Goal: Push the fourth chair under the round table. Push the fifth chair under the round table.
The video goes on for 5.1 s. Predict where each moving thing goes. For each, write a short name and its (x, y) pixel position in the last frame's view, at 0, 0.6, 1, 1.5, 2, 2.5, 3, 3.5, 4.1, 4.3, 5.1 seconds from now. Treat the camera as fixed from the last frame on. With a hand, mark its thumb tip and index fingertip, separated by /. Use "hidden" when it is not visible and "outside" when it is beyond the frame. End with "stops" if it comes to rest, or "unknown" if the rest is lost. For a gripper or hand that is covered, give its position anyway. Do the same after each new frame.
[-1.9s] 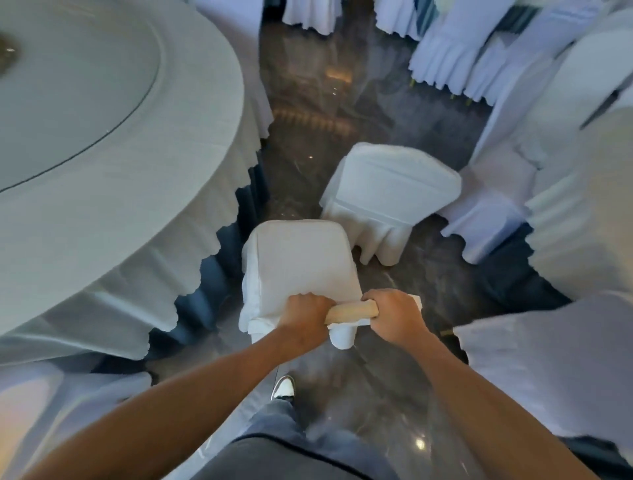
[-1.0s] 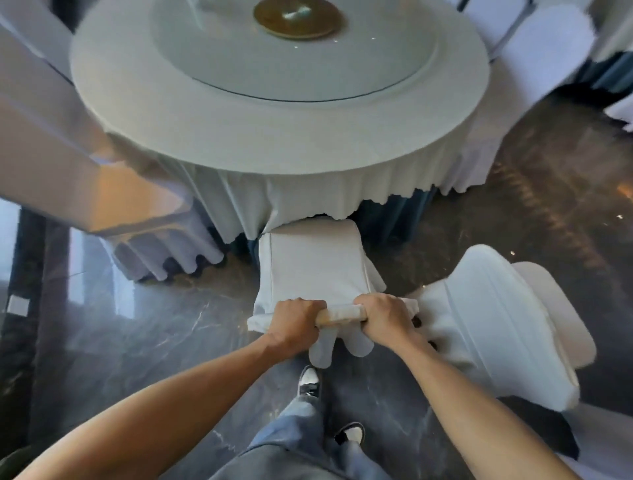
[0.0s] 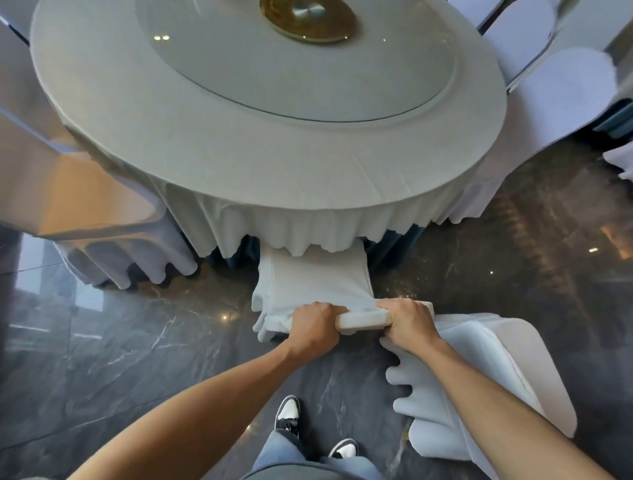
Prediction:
white covered banquet chair: (318, 285) (327, 279) (335, 283) (352, 284) stops
white covered banquet chair: (494, 381) (494, 381) (494, 381) (470, 376) (474, 372) (474, 323) (428, 263) (416, 258) (413, 261) (410, 259) (403, 256)
left hand: (338, 327)/(347, 316) (361, 309)/(369, 302) (440, 333)/(459, 284) (507, 390)/(535, 386) (521, 383)/(528, 383) (546, 359)/(543, 358) (545, 301)/(536, 297) (534, 285)/(528, 279) (514, 297)/(506, 295) (502, 293)/(498, 291) (488, 275)/(491, 267)
right hand: (388, 329)/(384, 322) (417, 304)/(409, 292) (462, 339)/(492, 300) (544, 464)/(555, 433) (557, 469)/(546, 441) (618, 418)/(599, 403) (599, 312)/(582, 305) (594, 275)/(581, 276) (583, 284)/(570, 282) (574, 283)/(560, 279) (563, 264)/(549, 259)

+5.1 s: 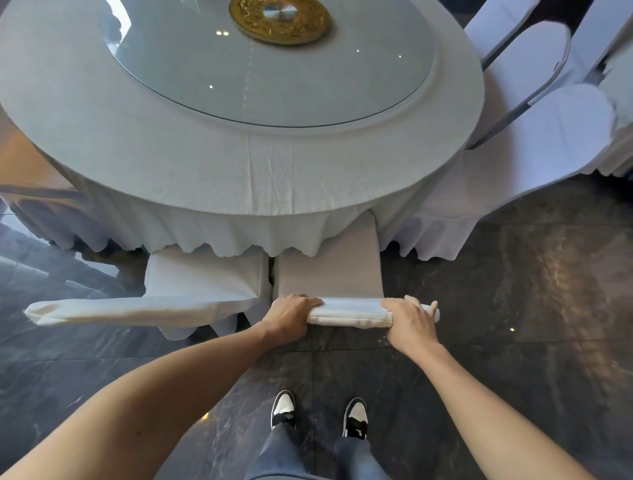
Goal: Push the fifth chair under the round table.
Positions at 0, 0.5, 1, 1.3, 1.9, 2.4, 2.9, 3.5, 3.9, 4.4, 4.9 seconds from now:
white covered banquet chair: (198, 294) (198, 294) (198, 294) (165, 293) (159, 297) (152, 288) (151, 286) (145, 288) (142, 288) (139, 292) (192, 280)
white covered banquet chair: (331, 282) (321, 295) (296, 296) (289, 299) (275, 295) (257, 289) (258, 288) (252, 291) (251, 290) (259, 294) (317, 299)
left hand: (301, 320)/(317, 313) (284, 331)/(287, 331) (233, 326)/(236, 292) (173, 338)/(175, 305) (120, 325)/(130, 320) (132, 313)/(140, 311) (136, 310)/(142, 307) (137, 311)/(139, 310) (131, 310)/(138, 309) (190, 310)/(200, 293) (371, 283)/(369, 269)
right hand: (400, 332)/(385, 321) (371, 334)/(358, 316) (344, 323)/(336, 311) (319, 332)/(311, 304) (282, 327)/(278, 314) (273, 311)/(271, 305) (274, 309)/(272, 305) (271, 317)/(267, 309) (271, 314)/(266, 308) (279, 325)/(278, 308) (437, 317)/(423, 305)

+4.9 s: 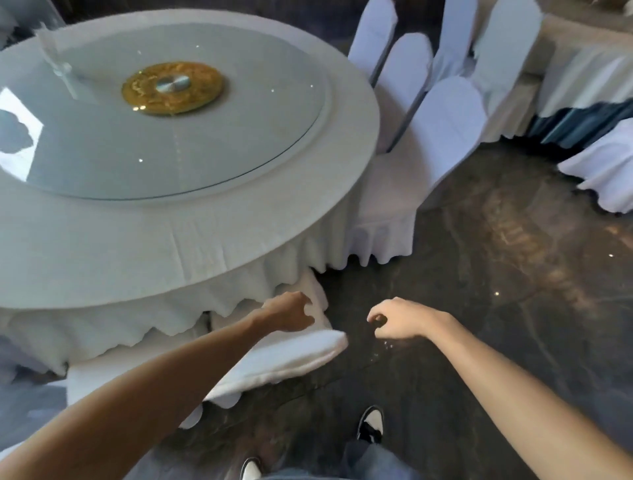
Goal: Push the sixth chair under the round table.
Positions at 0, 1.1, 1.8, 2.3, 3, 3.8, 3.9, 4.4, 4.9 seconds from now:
white covered banquet chair: (420, 158) (420, 158) (420, 158) (420, 158) (412, 158) (407, 159) (406, 159) stops
left hand: (312, 318)/(309, 303) (463, 111)/(449, 108) (474, 54)/(452, 54) (440, 58)/(423, 64) (455, 83)/(447, 86) (445, 81)/(441, 83) (444, 80)/(440, 83) (442, 80)/(438, 84) (426, 36)/(415, 41)
right hand: (379, 330)/(366, 321) (494, 91)/(484, 82) (480, 39)/(466, 32) (440, 47)/(425, 44) (431, 56)/(427, 58) (426, 54)/(421, 56) (425, 52)/(421, 55) (424, 49)/(421, 52) (409, 29)/(398, 27)

